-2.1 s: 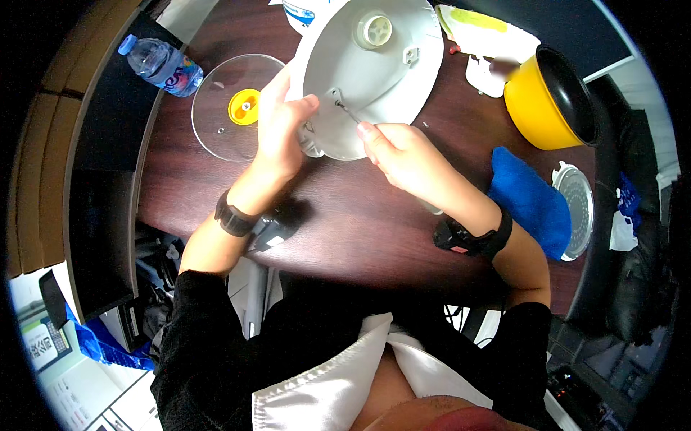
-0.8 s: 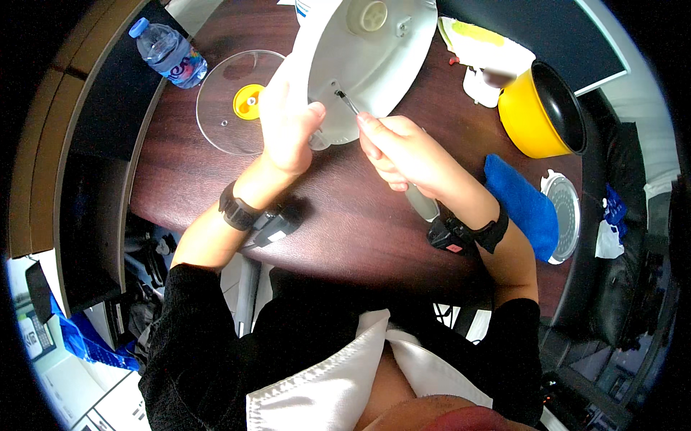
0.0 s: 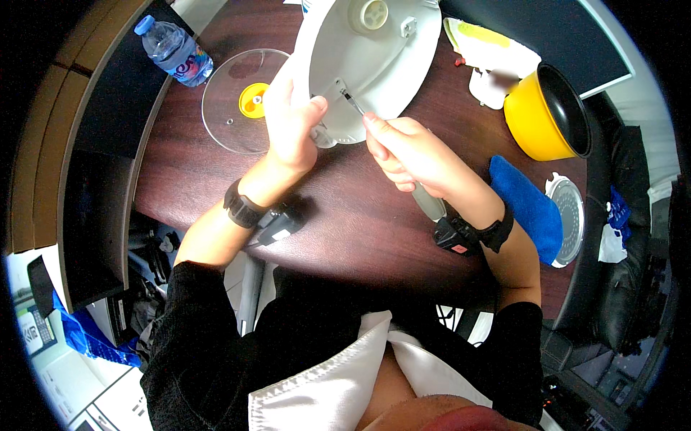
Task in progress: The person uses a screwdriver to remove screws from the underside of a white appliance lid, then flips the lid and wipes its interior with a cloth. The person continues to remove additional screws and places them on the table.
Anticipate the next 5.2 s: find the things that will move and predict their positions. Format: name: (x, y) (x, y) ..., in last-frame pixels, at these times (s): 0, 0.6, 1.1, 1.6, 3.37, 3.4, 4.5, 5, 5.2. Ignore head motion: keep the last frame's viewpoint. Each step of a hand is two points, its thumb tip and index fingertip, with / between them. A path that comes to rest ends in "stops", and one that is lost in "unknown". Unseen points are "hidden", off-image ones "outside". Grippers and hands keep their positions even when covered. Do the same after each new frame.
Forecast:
white plastic appliance lid: (369, 62) (378, 64) (370, 65) (375, 70) (378, 72) (378, 72) (392, 81) (371, 78) (366, 74)
gray-handled screwdriver: (395, 152) (404, 136) (400, 148) (422, 126) (400, 153) (399, 147) (396, 138) (427, 107) (459, 101)
small metal screw: (342, 92) (347, 96) (344, 91) (345, 97) (348, 97) (347, 99) (361, 111) (415, 126) (431, 131)
left hand: (317, 104)/(326, 55) (339, 115)/(339, 57) (322, 107)/(330, 57) (333, 108)/(338, 61) (332, 119)/(334, 61) (334, 120)/(336, 61) (336, 121)/(351, 73) (323, 103)/(335, 66) (322, 117)/(318, 62)
right hand: (369, 115)/(387, 155) (366, 120)/(388, 135) (374, 108)/(395, 151) (376, 115)/(400, 120) (366, 116)/(385, 150) (364, 117)/(382, 145) (373, 132)/(372, 115) (402, 104)/(410, 98) (431, 96)/(441, 101)

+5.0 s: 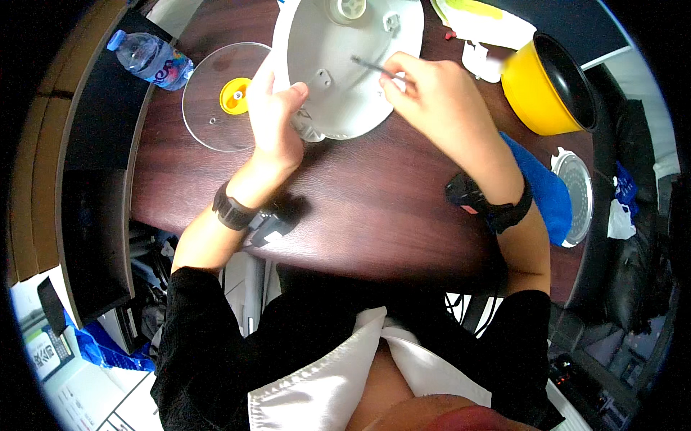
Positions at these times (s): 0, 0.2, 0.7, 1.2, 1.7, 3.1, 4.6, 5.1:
white plastic appliance lid: (349, 59) (341, 55) (381, 54) (343, 42) (355, 39) (352, 60) (354, 20) (318, 22)
gray-handled screwdriver: (416, 84) (451, 76) (434, 103) (425, 85) (485, 60) (439, 83) (401, 71) (374, 81)
left hand: (298, 91)/(309, 51) (297, 107)/(290, 50) (323, 140)/(315, 75) (259, 119)/(273, 57) (221, 61)/(259, 33) (295, 99)/(313, 38) (294, 36)/outside (261, 58)/outside
right hand: (388, 83)/(396, 77) (419, 72)/(431, 77) (389, 95)/(397, 85) (386, 80)/(401, 81) (456, 20)/(455, 30) (417, 34)/(434, 85) (371, 0)/(381, 59) (332, 16)/(354, 73)

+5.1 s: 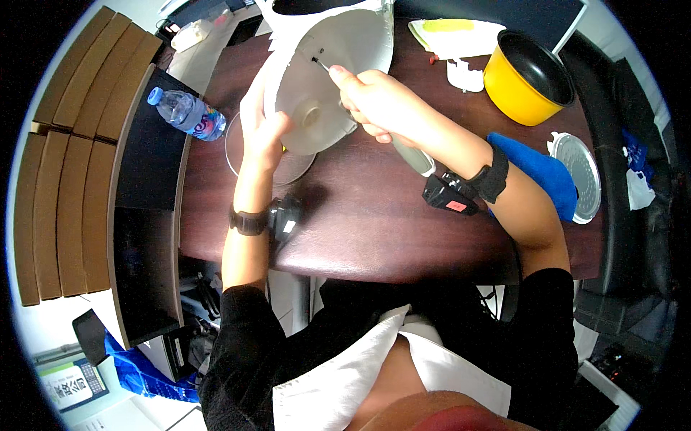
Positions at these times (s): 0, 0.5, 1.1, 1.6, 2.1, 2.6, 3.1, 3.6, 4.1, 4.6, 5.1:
white plastic appliance lid: (324, 78) (324, 82) (320, 86) (320, 88) (319, 86) (319, 85) (323, 88) (325, 90) (324, 87) (320, 92) (319, 88)
gray-handled screwdriver: (374, 114) (390, 79) (394, 75) (384, 96) (383, 110) (373, 111) (376, 116) (378, 95) (385, 104) (397, 72) (374, 111)
left hand: (290, 110)/(287, 53) (293, 112)/(288, 56) (293, 117)/(288, 57) (295, 119)/(289, 56) (298, 112)/(290, 54) (296, 113)/(287, 55) (304, 117)/(291, 55) (304, 117)/(287, 55) (296, 115)/(289, 58) (299, 118)/(286, 58) (296, 110)/(286, 59)
right hand: (332, 70)/(358, 112) (337, 74)/(370, 82) (334, 76)/(372, 79) (333, 77)/(359, 90) (343, 70)/(384, 101) (333, 71)/(375, 102) (333, 75)/(364, 117) (330, 76)/(364, 83) (333, 74)/(374, 108) (350, 76)/(371, 79) (341, 82)/(351, 106)

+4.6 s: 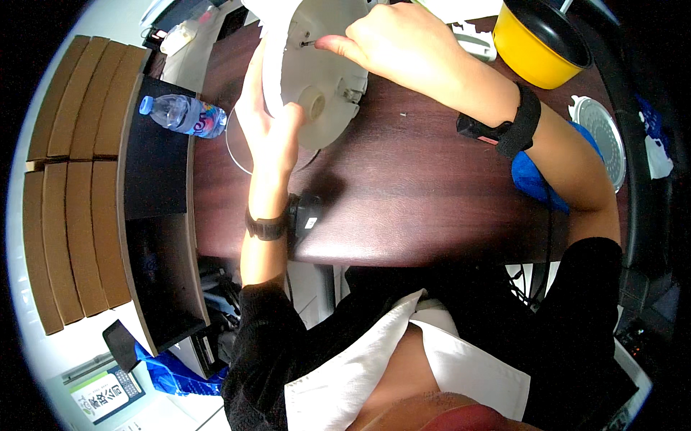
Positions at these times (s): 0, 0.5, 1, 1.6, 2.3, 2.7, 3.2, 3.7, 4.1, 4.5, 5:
gray-handled screwdriver: (399, 39) (379, 84) (384, 75) (374, 90) (392, 67) (379, 88) (380, 95) (384, 107) (404, 40) (390, 84) (384, 74)
right hand: (346, 49)/(371, 50) (337, 57)/(353, 81) (355, 43)/(355, 69) (336, 62)/(346, 88) (348, 52)/(363, 63) (338, 60)/(359, 87) (337, 63)/(354, 93) (338, 70)/(354, 102) (351, 48)/(370, 43) (347, 57)/(374, 87) (331, 56)/(348, 68)

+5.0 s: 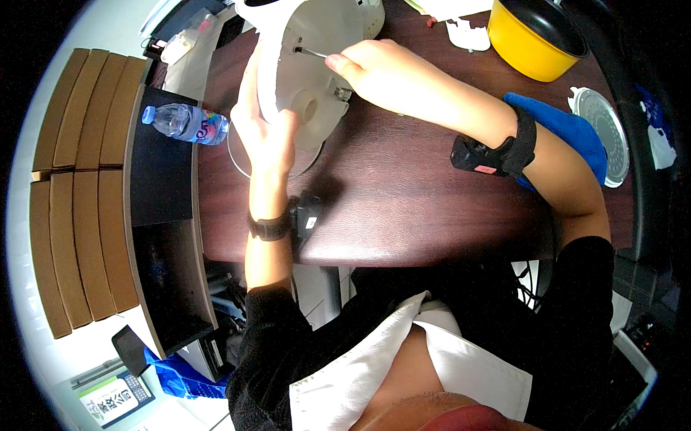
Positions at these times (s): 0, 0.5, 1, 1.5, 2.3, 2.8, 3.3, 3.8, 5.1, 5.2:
gray-handled screwdriver: (376, 75) (403, 18) (373, 92) (377, 72) (375, 93) (379, 73) (379, 93) (394, 31) (396, 52) (397, 46)
right hand: (322, 61)/(341, 71) (356, 35)/(370, 26) (328, 63)/(352, 99) (332, 68)/(355, 73) (328, 63)/(357, 95) (330, 66)/(355, 75) (324, 64)/(359, 97) (348, 42)/(366, 42) (339, 58)/(369, 59) (341, 55)/(369, 53)

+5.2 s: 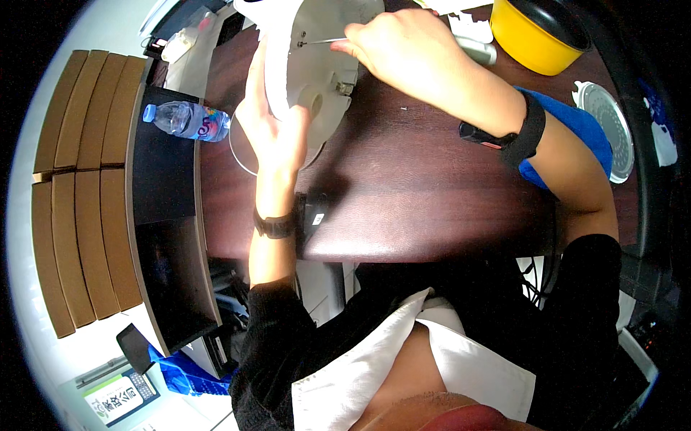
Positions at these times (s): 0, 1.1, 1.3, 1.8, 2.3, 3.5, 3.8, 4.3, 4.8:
gray-handled screwdriver: (397, 40) (381, 96) (383, 95) (385, 90) (391, 51) (378, 111) (379, 60) (379, 86) (373, 95)
right hand: (341, 49)/(370, 47) (331, 61)/(368, 94) (332, 61)/(369, 93) (328, 61)/(366, 83) (339, 38)/(380, 59) (323, 64)/(362, 101) (327, 61)/(359, 64) (322, 57)/(367, 86) (317, 62)/(358, 92)

